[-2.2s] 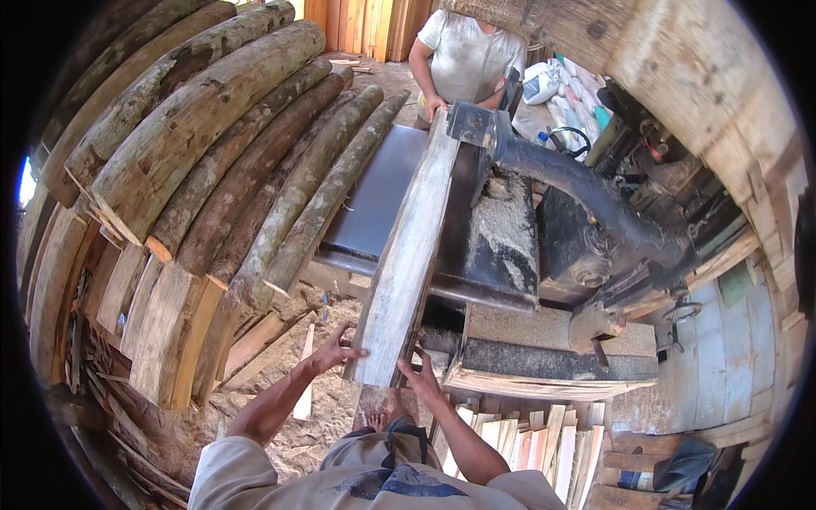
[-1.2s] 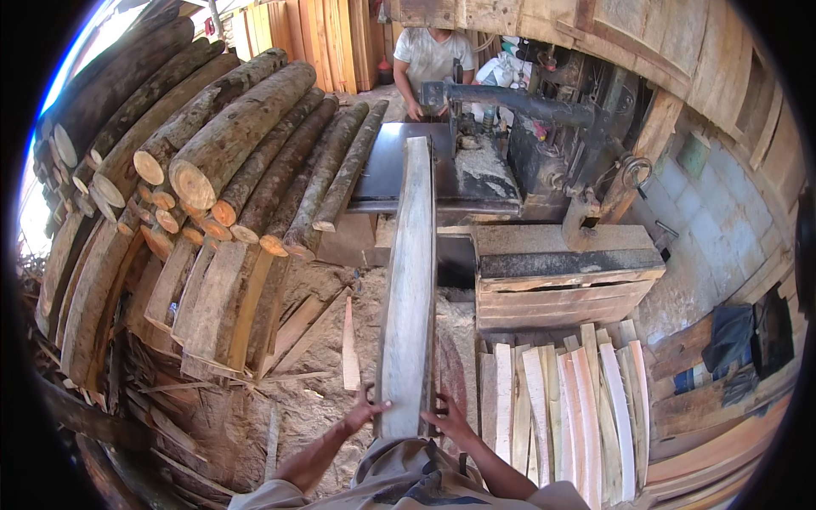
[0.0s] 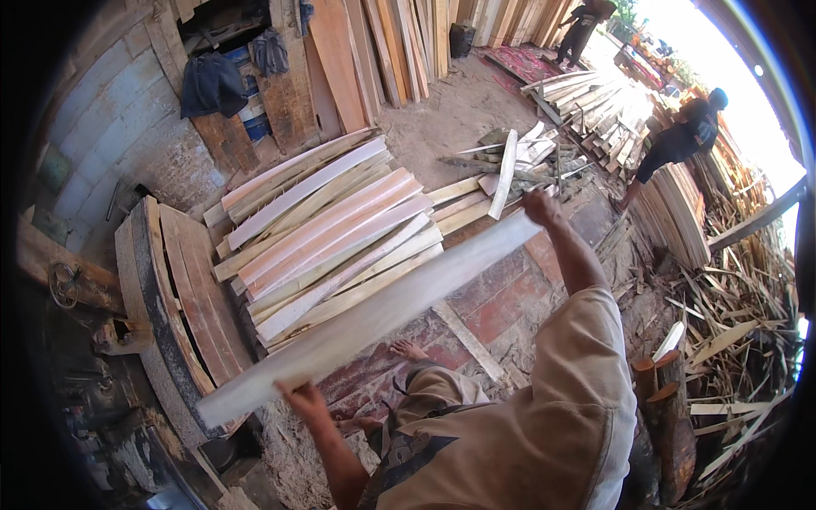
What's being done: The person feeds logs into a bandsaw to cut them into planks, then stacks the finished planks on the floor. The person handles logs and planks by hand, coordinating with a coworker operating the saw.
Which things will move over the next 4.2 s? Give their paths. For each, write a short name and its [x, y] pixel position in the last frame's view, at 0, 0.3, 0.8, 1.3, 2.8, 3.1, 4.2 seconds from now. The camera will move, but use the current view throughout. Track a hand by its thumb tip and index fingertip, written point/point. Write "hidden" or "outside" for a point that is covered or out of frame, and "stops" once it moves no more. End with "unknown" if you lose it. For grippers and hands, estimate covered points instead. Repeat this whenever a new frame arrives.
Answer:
thick pale sawn plank: outside hidden hidden hidden outside outside [285, 336]
thin wooden offcut slab: [376, 312] [513, 158] hidden hidden hidden hidden hidden
left hand: [281, 382]/[281, 373] [401, 325]/[382, 309] outside outside [312, 493]/[312, 496] [364, 465]/[362, 476] [281, 378]/[268, 363]
right hand: [517, 207]/[525, 206] [425, 256]/[428, 245] [317, 381]/[319, 375] [205, 471]/[210, 464] [301, 467]/[290, 449] [353, 440]/[333, 423] [475, 237]/[436, 208]

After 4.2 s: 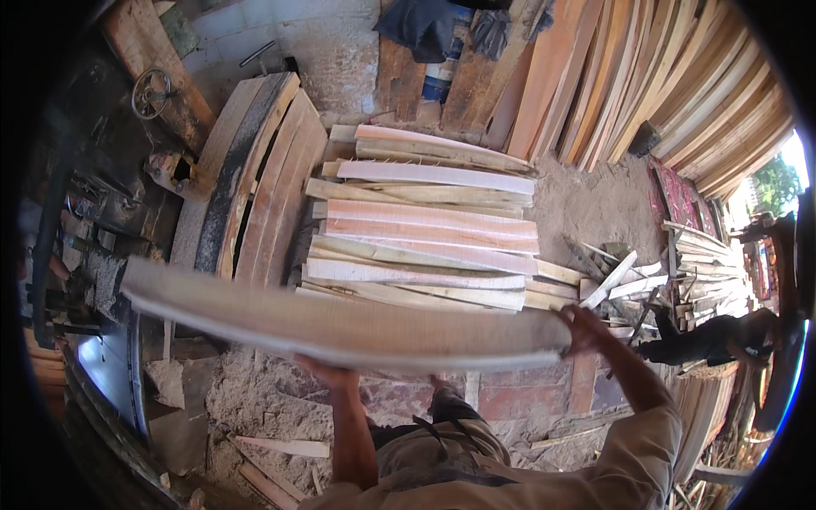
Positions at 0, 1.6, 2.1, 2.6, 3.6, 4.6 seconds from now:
thick pale sawn plank: [344, 325] [416, 140] stops
narrow bark-edged wood strip: hidden [55, 370] [55, 370] [55, 370] [70, 399] [169, 507]
left hand: [306, 348]/[302, 321] [219, 427]/[212, 423] [309, 451]/[316, 449] [240, 435]/[247, 435] [154, 390]/[157, 387] [269, 451]/[258, 442]
right hand: [562, 356]/[553, 307] [347, 360]/[345, 353] [250, 325]/[254, 326] [221, 349]/[223, 349] [159, 391]/[169, 372] [276, 454]/[276, 426]

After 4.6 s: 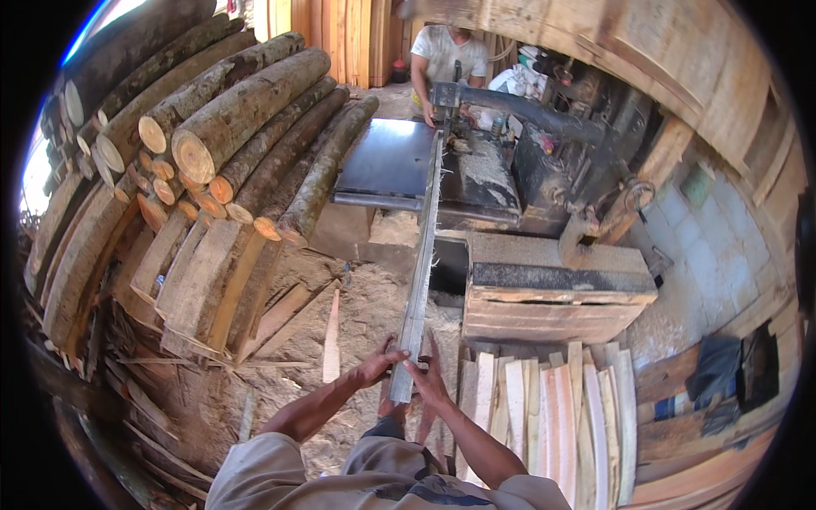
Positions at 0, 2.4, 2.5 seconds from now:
left hand: [405, 356]/[394, 338] [476, 459]/[479, 449] [463, 406]/[468, 395]
right hand: [407, 365]/[420, 361] [446, 489]/[449, 488] [446, 456]/[451, 454]

